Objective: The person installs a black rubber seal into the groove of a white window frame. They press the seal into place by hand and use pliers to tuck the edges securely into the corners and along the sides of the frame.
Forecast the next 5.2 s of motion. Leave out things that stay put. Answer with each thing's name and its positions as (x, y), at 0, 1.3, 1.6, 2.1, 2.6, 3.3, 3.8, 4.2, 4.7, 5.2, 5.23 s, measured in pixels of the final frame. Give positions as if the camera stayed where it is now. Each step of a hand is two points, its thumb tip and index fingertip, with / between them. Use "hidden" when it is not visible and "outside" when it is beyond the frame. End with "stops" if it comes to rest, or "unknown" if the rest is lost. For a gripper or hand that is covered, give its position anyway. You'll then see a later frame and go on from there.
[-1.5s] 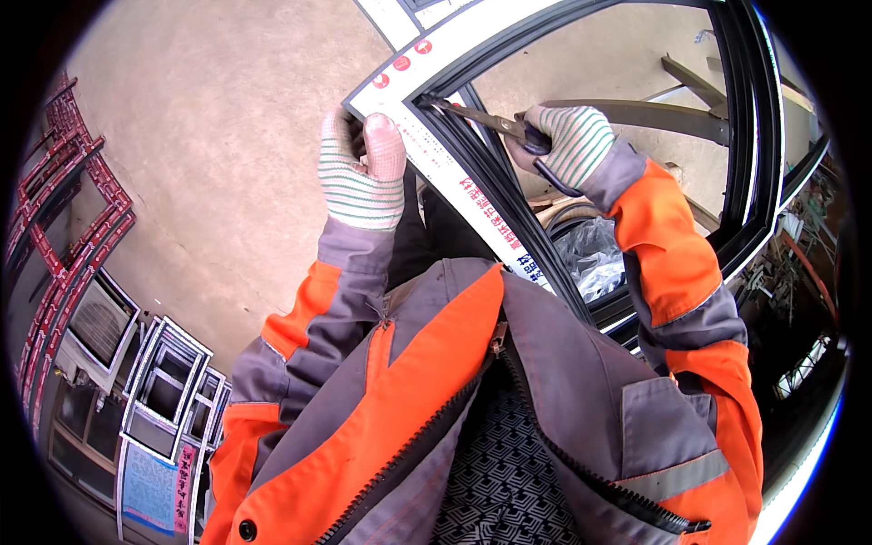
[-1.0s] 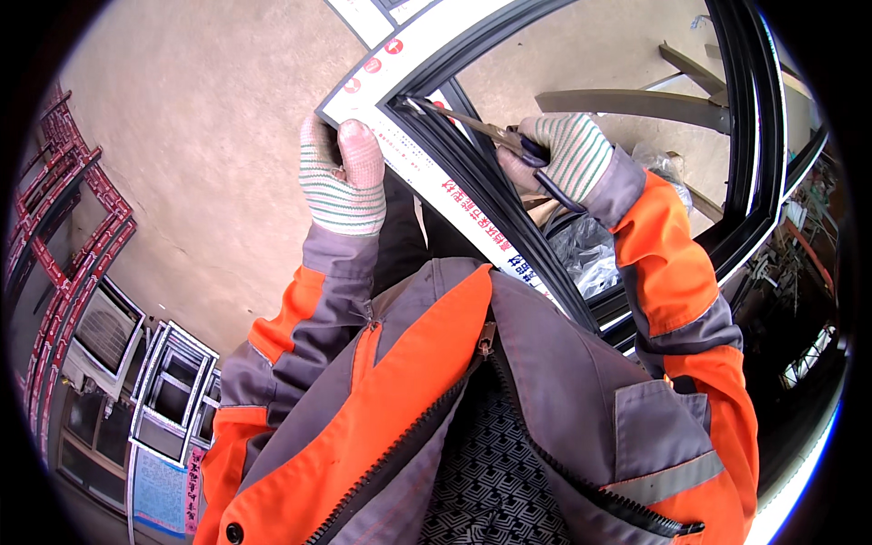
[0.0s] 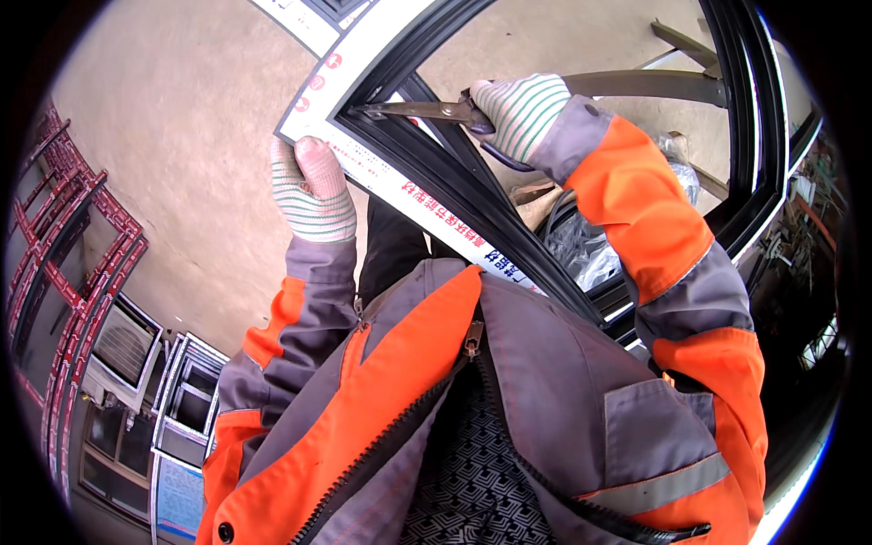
scissors with dark handles: (456, 113) (482, 130) (471, 122) (477, 124) (474, 121) (478, 125) (480, 131) (475, 130) (470, 120) (467, 141) (467, 137)
right hand: (476, 123)/(483, 105) (484, 152)/(502, 140) (477, 146)/(495, 127) (483, 154)/(505, 142) (469, 149)/(504, 139) (492, 144)/(513, 135) (487, 144)/(502, 133) (503, 139)/(513, 127) (504, 133)/(514, 116) (475, 147)/(497, 143) (480, 145)/(501, 138)

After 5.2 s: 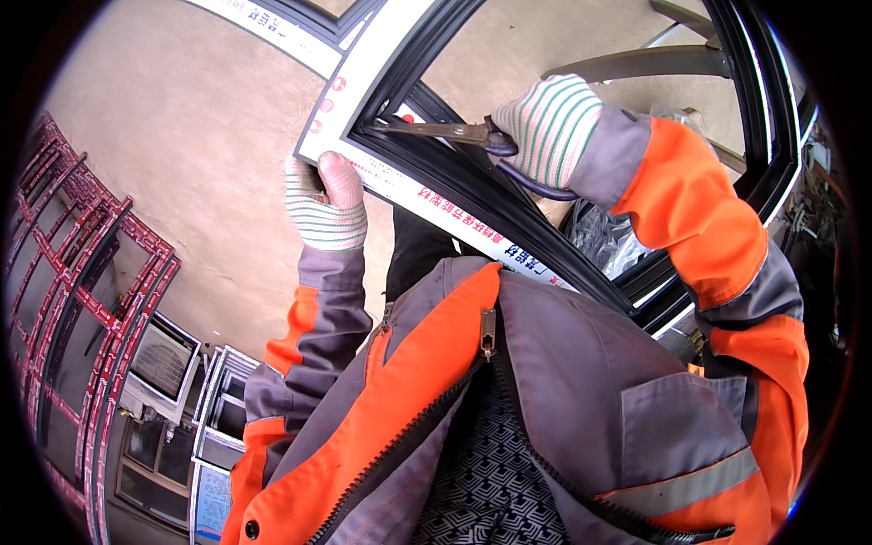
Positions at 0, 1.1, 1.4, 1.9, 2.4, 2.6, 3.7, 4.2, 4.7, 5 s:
small white window frame with black seal: (579, 112) (582, 113) (582, 112) (591, 98) (646, 93) (664, 115) (668, 119) (674, 90) (673, 83) (669, 106)
scissors with dark handles: (477, 136) (464, 158) (467, 152) (514, 158) (579, 207) (601, 248) (648, 278) (655, 230) (624, 235) (623, 267)
left hand: (329, 147)/(320, 128) (329, 144)/(323, 124) (334, 141)/(328, 123) (335, 139)/(302, 119) (397, 61)/(355, 22) (400, 47)/(365, 21) (389, 92)/(354, 72) (443, 122)/(394, 104) (487, 154)/(462, 161) (497, 226)/(478, 236)
right hand: (490, 143)/(510, 134) (478, 170)/(500, 162) (479, 161)/(499, 155) (512, 174)/(540, 187) (576, 224)/(589, 237) (586, 256)/(589, 269) (639, 273)/(631, 274) (641, 226)/(637, 228) (604, 227)/(606, 232) (609, 257)/(613, 261)

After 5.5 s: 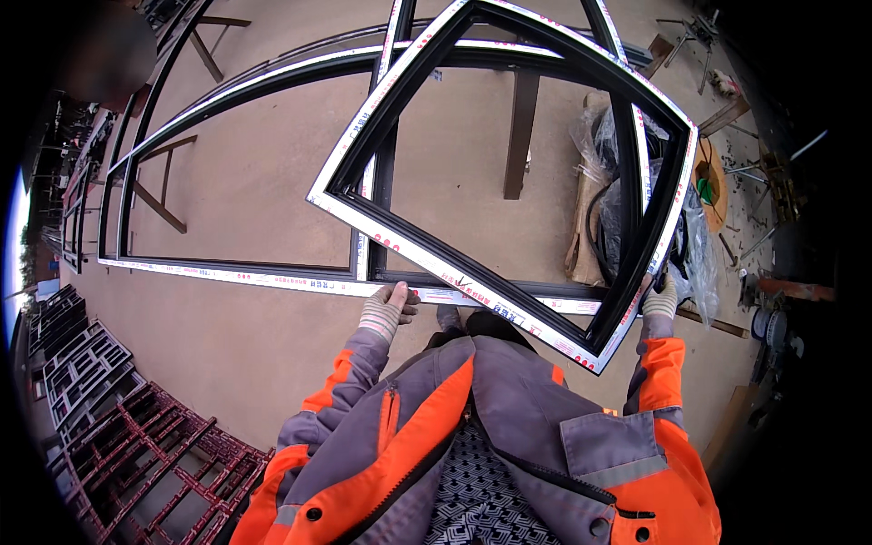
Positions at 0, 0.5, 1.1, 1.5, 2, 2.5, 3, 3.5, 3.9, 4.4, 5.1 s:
small white window frame with black seal: (507, 170) (512, 185) (485, 176) (453, 172) (439, 181) (436, 185) (427, 185) (420, 186) (419, 186) (420, 185) (429, 189)
scissors with dark handles: (661, 277) (681, 282) (484, 246) (426, 224) (419, 213) (411, 209) (400, 204) (394, 199) (391, 197) (389, 197) (419, 209)
left hand: (402, 280)/(409, 293) (337, 238)/(339, 242) (336, 238)/(342, 236) stops
right hand: (647, 273)/(653, 274) (669, 279)/(674, 280) (476, 264)/(498, 261) (417, 235)/(444, 232) (414, 220)/(441, 215) (405, 222)/(433, 209) (393, 221)/(425, 203) (385, 222)/(419, 200) (381, 219)/(415, 195) (379, 220)/(415, 194) (412, 217)/(438, 205)

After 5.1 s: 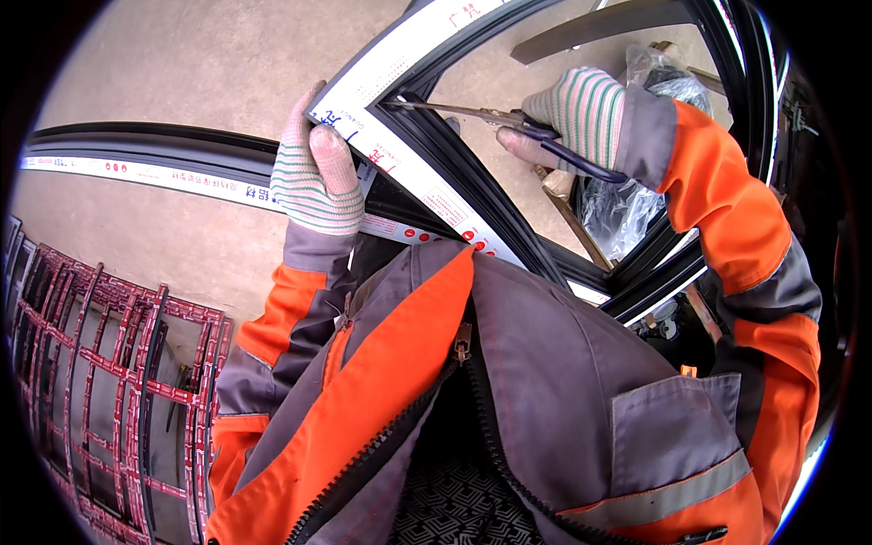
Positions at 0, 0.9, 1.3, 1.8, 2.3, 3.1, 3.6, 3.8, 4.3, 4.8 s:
scissors with dark handles: (515, 123) (477, 122) (490, 119) (505, 132) (483, 126) (476, 135) (469, 135) (471, 133) (493, 131) (484, 127)
left hand: (323, 126)/(314, 92) (301, 131)/(308, 102) (308, 127)/(309, 93) (290, 128)/(288, 102) (290, 129)/(291, 100) (295, 122)/(287, 99) (306, 123)/(294, 97) (301, 125)/(292, 99) (305, 124)/(301, 96) (303, 122)/(313, 95)
right hand: (505, 141)/(544, 132) (482, 134)/(498, 118) (498, 138)/(520, 127) (509, 147)/(529, 138) (488, 139)/(501, 132) (484, 147)/(506, 139) (467, 153)/(489, 157) (463, 157)/(489, 167) (493, 151)/(522, 140) (479, 151)/(515, 161)

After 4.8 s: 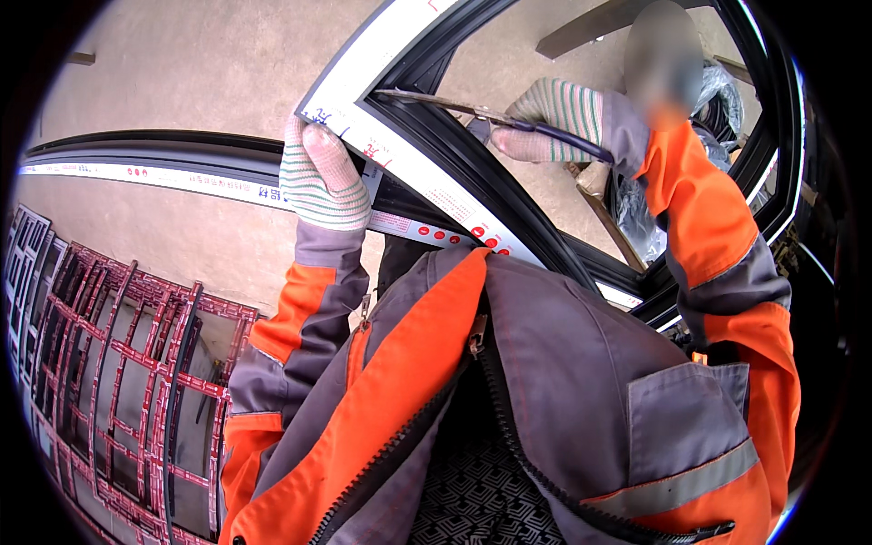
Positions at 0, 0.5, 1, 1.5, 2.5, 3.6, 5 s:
scissors with dark handles: (496, 119) (478, 107) (522, 122) (508, 113) stops
left hand: (308, 123)/(320, 96) (285, 128)/(299, 109) (291, 130)/(304, 104) unknown
right hand: (491, 143)/(532, 153) (483, 127)/(500, 127) (507, 144)/(537, 145) (481, 150)/(507, 145) (502, 143)/(562, 141) (505, 150)/(567, 134) (473, 154)/(554, 135)

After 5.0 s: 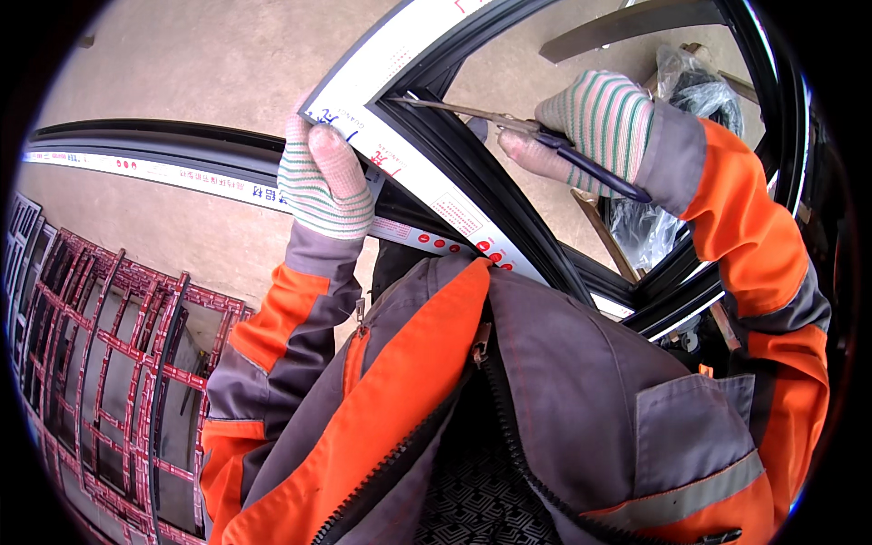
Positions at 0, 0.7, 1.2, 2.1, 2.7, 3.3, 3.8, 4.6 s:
small white window frame with black seal: (586, 129) (589, 132) (599, 141) (603, 139) (602, 139) (637, 147) (652, 145) (677, 165)
scissors with dark handles: (531, 128) (522, 129) (514, 136) (510, 139) (527, 118) (562, 189) (592, 226) (632, 353)
left hand: (320, 128)/(334, 87) (322, 124)/(331, 88) (316, 120)/(325, 88) (315, 116)/(310, 85) (317, 116)/(312, 87) (368, 90)/(300, 38) (409, 78)/(375, 34) (358, 71)/(344, 34)
right hand: (487, 167)/(568, 151) (511, 141)/(554, 137) (514, 152)/(555, 149) (511, 159)/(550, 155) (537, 144)/(574, 146) (555, 204)/(577, 213) (583, 240)/(594, 247) (630, 344)/(617, 348)

